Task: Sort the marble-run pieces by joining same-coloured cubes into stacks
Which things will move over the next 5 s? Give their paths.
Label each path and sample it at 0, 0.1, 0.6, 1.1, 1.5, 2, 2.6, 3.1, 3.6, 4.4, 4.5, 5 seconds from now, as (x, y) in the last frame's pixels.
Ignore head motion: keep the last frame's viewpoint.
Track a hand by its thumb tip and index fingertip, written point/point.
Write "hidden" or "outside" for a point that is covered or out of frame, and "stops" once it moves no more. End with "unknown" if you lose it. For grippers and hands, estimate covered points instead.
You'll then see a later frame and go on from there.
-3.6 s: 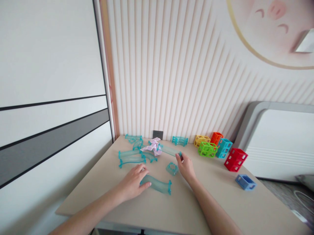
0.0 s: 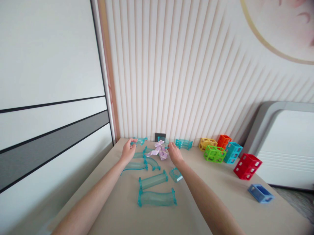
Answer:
pale pink plastic piece: (159, 151) (159, 151) (159, 151) (159, 151) (159, 151) (159, 151) (158, 152) (157, 151) (156, 146) (163, 145) stops
curved translucent teal track: (139, 141) (139, 140) (140, 139) (138, 138) (136, 139) (141, 145) (130, 143) (134, 145) (137, 146) (138, 150) (139, 152) (139, 155)
curved translucent teal track: (163, 142) (164, 139) (169, 134) (159, 133) (156, 133) (146, 147) (131, 141) (135, 143) (138, 145) (139, 149) (139, 150) (139, 153)
curved translucent teal track: (153, 163) (153, 163) (153, 163) (153, 163) (153, 163) (153, 163) (153, 163) (151, 163) (153, 156) (159, 153) stops
left hand: (134, 144)/(136, 142) (134, 144)/(136, 142) (134, 143)/(136, 141) (130, 141)/(131, 138) (131, 139)/(131, 137) (137, 143)/(136, 145) (123, 143)/(123, 144) (127, 146)/(128, 146) (131, 148)/(131, 147) (133, 149)/(133, 148) stops
right hand: (169, 149)/(167, 148) (169, 148)/(168, 147) (169, 141)/(171, 142) (162, 142)/(164, 142) (161, 142)/(162, 141) (154, 151)/(152, 145) (165, 145)/(164, 142) (152, 168)/(154, 163) (159, 157)/(158, 155) (166, 151)/(164, 154) (166, 150)/(163, 152) (166, 149)/(163, 151)

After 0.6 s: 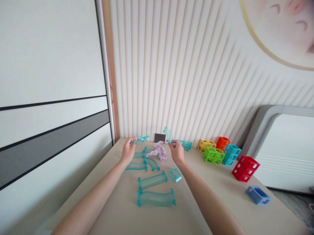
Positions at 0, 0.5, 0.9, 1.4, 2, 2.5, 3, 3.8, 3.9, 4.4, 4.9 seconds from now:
pale pink plastic piece: (158, 151) (158, 151) (158, 151) (158, 151) (158, 152) (157, 152) (156, 146) (163, 146) stops
curved translucent teal track: (140, 139) (138, 138) (137, 139) (141, 145) (130, 143) (135, 145) (137, 146) (139, 150) stops
curved translucent teal track: (169, 135) (159, 134) (156, 134) (146, 147) (131, 141) (135, 143) (138, 145) (139, 149) stops
curved translucent teal track: (152, 164) (152, 164) (152, 164) (152, 164) (152, 164) (151, 164) (153, 156) (159, 153) (159, 153) (158, 153) (165, 157)
left hand: (134, 143)/(136, 141) (130, 141)/(131, 138) (131, 139)/(131, 137) (137, 143)/(137, 145) (123, 143)/(123, 144) (128, 145)/(128, 146) (131, 148)/(131, 147) (133, 149)/(133, 148) stops
right hand: (169, 142)/(171, 143) (162, 143)/(164, 142) (161, 143)/(162, 142) (153, 152)/(152, 145) (165, 146)/(164, 142) (152, 169)/(153, 163) (159, 158)/(158, 155) (166, 152)/(163, 154) (166, 151)/(163, 153) (166, 150)/(162, 152) (174, 147)/(170, 149)

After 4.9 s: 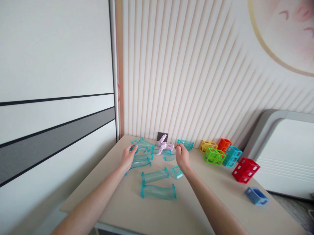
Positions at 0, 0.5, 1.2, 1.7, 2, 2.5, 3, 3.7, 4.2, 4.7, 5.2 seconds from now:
wavy translucent teal track: (158, 192) (152, 191) (161, 166) (162, 166) stops
straight translucent teal track: (155, 176) (155, 176) (157, 160) (160, 158) stops
curved translucent teal track: (143, 149) (141, 141) (142, 143) (159, 164) (160, 179) (159, 180) (161, 179) (161, 175) stops
curved translucent teal track: (143, 148) (141, 140) (142, 141) (159, 163) (160, 177) (158, 178) (161, 178) (161, 173) stops
curved translucent teal track: (168, 154) (175, 223) (169, 181) (176, 192) (178, 204) (179, 211) (180, 200) (177, 193) (176, 195) (176, 198) (178, 191)
wavy translucent teal track: (139, 163) (139, 163) (141, 150) stops
straight translucent teal track: (140, 157) (140, 157) (143, 145) (148, 141) stops
left hand: (138, 145)/(137, 146) (134, 142)/(134, 143) (134, 142)/(135, 143) (149, 159)/(150, 161) (153, 171)/(151, 174) (156, 177)/(154, 166) (153, 181)/(157, 166) (154, 177)/(155, 166) (153, 176)/(154, 166) (151, 178)/(153, 167) (152, 177)/(152, 167)
right hand: (177, 146)/(172, 148) (156, 201)/(153, 183) (160, 167)/(159, 157) (166, 174)/(167, 158) (169, 182)/(166, 175) (166, 186)/(164, 178) (171, 175)/(168, 174) (172, 171)/(169, 174) (171, 172)/(168, 175) (170, 174)/(168, 176) (175, 169)/(172, 174)

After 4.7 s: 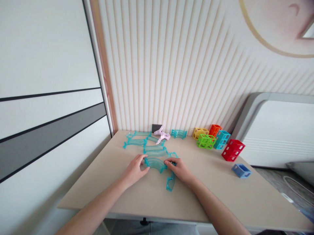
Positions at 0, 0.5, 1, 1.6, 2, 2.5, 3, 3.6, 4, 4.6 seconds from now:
curved translucent teal track: (171, 181) (172, 175) (176, 166) (163, 161) (158, 160) stops
left hand: (147, 167)/(148, 157) (148, 167)/(147, 157) (149, 166)/(148, 155) (156, 174)/(155, 154) (151, 165)/(150, 153) (149, 162)/(149, 154) stops
right hand: (165, 161)/(163, 164) (169, 156)/(167, 161) (179, 149)/(177, 161) (170, 160)/(171, 162) (164, 166)/(164, 162) (162, 165)/(164, 158) (161, 166)/(163, 159) (161, 166)/(163, 159) (163, 166)/(166, 157) (164, 166)/(166, 159)

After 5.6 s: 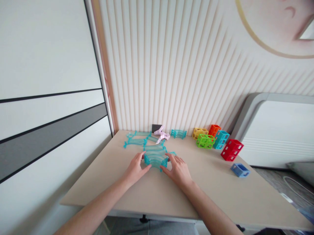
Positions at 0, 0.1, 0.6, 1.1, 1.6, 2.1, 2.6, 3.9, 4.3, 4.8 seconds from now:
left hand: (149, 164)/(147, 152) (149, 165)/(146, 153) (148, 165)/(145, 162) stops
right hand: (163, 165)/(165, 154) (162, 166)/(166, 155) (161, 169)/(168, 166) (162, 168)/(168, 165) (162, 167)/(168, 164) (162, 167)/(168, 165) stops

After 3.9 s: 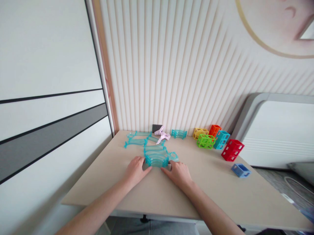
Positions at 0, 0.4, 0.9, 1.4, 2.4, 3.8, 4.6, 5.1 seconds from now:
curved translucent teal track: (157, 163) (157, 163) (157, 162) (159, 159) (182, 141) stops
curved translucent teal track: (157, 160) (157, 160) (157, 159) (159, 156) (182, 139) stops
left hand: (149, 166)/(146, 164) (149, 166)/(146, 164) (149, 166)/(146, 164) (152, 164)/(148, 163) (177, 145)/(174, 143) (157, 150)/(159, 145) (152, 156)/(156, 151) (153, 155)/(153, 153)
right hand: (163, 168)/(169, 167) (163, 167)/(169, 167) (164, 167)/(169, 167) (166, 165)/(170, 166) (187, 145)/(190, 147) (192, 149)/(190, 147) (172, 156)/(169, 152) (175, 156)/(171, 151)

